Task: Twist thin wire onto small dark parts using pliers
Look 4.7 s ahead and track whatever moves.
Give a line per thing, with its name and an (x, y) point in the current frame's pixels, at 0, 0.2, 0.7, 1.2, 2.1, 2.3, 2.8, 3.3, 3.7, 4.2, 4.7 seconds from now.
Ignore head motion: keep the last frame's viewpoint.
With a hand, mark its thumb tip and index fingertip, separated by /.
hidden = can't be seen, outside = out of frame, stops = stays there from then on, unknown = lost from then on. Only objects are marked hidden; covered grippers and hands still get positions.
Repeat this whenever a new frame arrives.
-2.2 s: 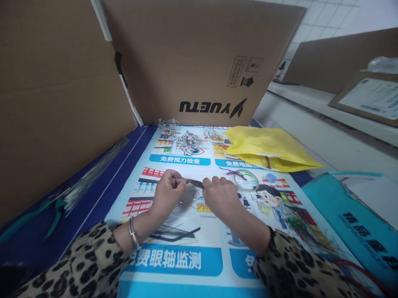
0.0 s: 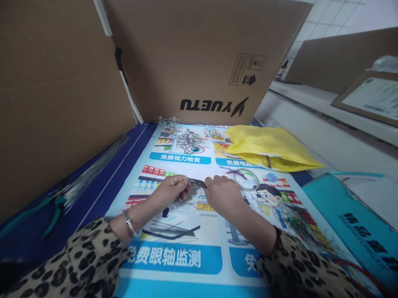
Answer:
left hand: (191, 181)/(192, 187) (191, 181)/(191, 187) (189, 182)/(191, 186) (188, 183)/(191, 187) (190, 184)/(191, 190) (191, 185)/(192, 192) (192, 186)/(193, 192) (192, 187)/(192, 196) stops

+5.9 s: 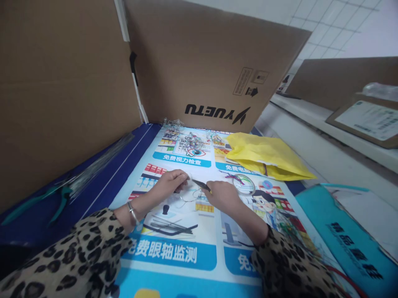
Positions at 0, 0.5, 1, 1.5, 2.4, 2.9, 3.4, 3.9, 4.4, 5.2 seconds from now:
dark-jawed pliers with yellow handles: (204, 186) (198, 176) (198, 174) (198, 175) (196, 176) (195, 177) (205, 174) (195, 177) (193, 179) (192, 182)
left hand: (188, 175)/(188, 181) (187, 177)/(187, 183) (185, 180)/(190, 178) (186, 181)/(190, 178) (185, 179)/(185, 181) (185, 180)/(185, 185) (179, 172)/(182, 171) (182, 181)/(182, 180) (181, 181)/(180, 181) (175, 176)/(178, 173)
right hand: (204, 189)/(209, 191) (193, 180)/(192, 181) (192, 178)/(192, 180) (193, 178)/(193, 181) (192, 180)/(191, 182) (193, 181)/(192, 183) (198, 176)/(196, 177) (192, 183)/(192, 180) (191, 184)/(189, 180) (189, 186)/(190, 185)

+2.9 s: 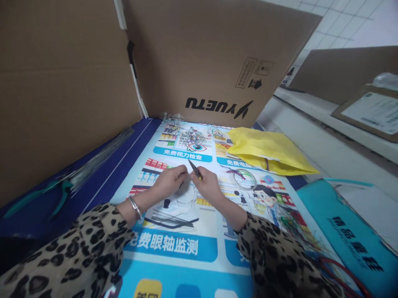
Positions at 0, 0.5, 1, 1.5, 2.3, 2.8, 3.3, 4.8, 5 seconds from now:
dark-jawed pliers with yellow handles: (197, 171) (206, 168) (196, 171) (194, 173) (193, 177) (195, 176) (183, 186) (187, 169) (187, 170)
thin bent silver wire: (189, 178) (193, 177) (188, 178) (188, 178) (183, 176) (184, 176) (179, 182) (182, 174) (182, 174)
left hand: (186, 175)/(186, 179) (180, 166)/(183, 165) (183, 175)/(183, 174) (182, 175)/(181, 176) (176, 171)/(179, 167) (173, 168)/(181, 170) (174, 191)/(183, 177) (179, 168)/(181, 170) (178, 169)/(181, 171)
right hand: (194, 175)/(193, 178) (199, 171)/(197, 171) (193, 177)/(193, 174) (192, 179)/(190, 175) (190, 181)/(191, 179) (192, 179)/(189, 176) (187, 192)/(178, 182) (185, 172)/(185, 173) (185, 173)/(184, 174)

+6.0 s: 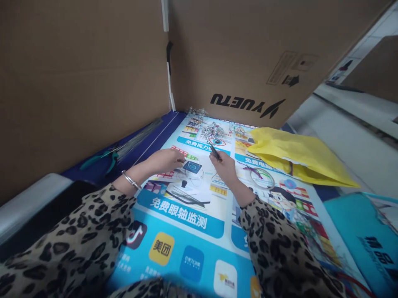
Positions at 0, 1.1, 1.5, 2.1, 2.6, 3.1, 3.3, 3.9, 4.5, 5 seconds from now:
dark-jawed pliers with yellow handles: (215, 154) (204, 163) stops
thin bent silver wire: (208, 164) (194, 163) (195, 169) hidden hidden hidden hidden hidden hidden hidden
left hand: (182, 164)/(184, 164) (174, 153)/(177, 154) (178, 164)/(178, 164) (184, 197)/(186, 193) (186, 194)/(183, 198) (191, 196)/(188, 199) (191, 196)/(188, 199) (190, 197)/(186, 199) (190, 198)/(187, 199) (191, 195)/(189, 197)
right hand: (211, 156)/(210, 154) (205, 165)/(201, 160) (204, 168)/(201, 163) stops

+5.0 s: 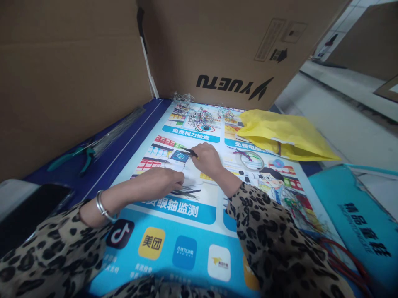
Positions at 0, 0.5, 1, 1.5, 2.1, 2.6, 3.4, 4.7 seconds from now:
dark-jawed pliers with yellow handles: (192, 153) (192, 154) (192, 153) (193, 160) (215, 156) (211, 147) (200, 141) (203, 137)
thin bent silver wire: hidden hidden hidden (184, 166) (195, 166) (197, 156) (193, 145) (190, 142)
left hand: (180, 186)/(178, 188) (182, 187)/(178, 192) (182, 189)/(178, 192) (177, 173)/(175, 174) (177, 178)/(177, 178) (182, 158)/(189, 157) (186, 146)/(185, 148) (189, 138)/(189, 139)
right hand: (192, 155)/(192, 154) (192, 155)/(191, 154) (193, 156)/(191, 154) (190, 170)/(189, 170) (216, 167)/(215, 167) (209, 158)/(208, 158) (198, 148)/(198, 149) (193, 143)/(196, 143)

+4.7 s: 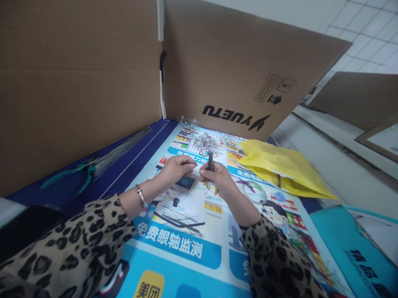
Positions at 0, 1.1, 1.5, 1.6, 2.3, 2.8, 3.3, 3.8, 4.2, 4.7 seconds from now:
dark-jawed pliers with yellow handles: (211, 166) (211, 166) (211, 165) (210, 165) (203, 173) (203, 172) (200, 174) stops
thin bent silver wire: (198, 170) (197, 169) (197, 168) (196, 167) (190, 163) (192, 166) (191, 169) stops
left hand: (197, 166)/(196, 166) (198, 166)/(195, 167) (196, 164)/(194, 166) (193, 161)/(191, 163) (185, 155)/(188, 154) (189, 159)/(191, 158) (189, 161)/(191, 161) (188, 162)/(190, 161) (188, 162)/(190, 161) (186, 159)/(189, 159)

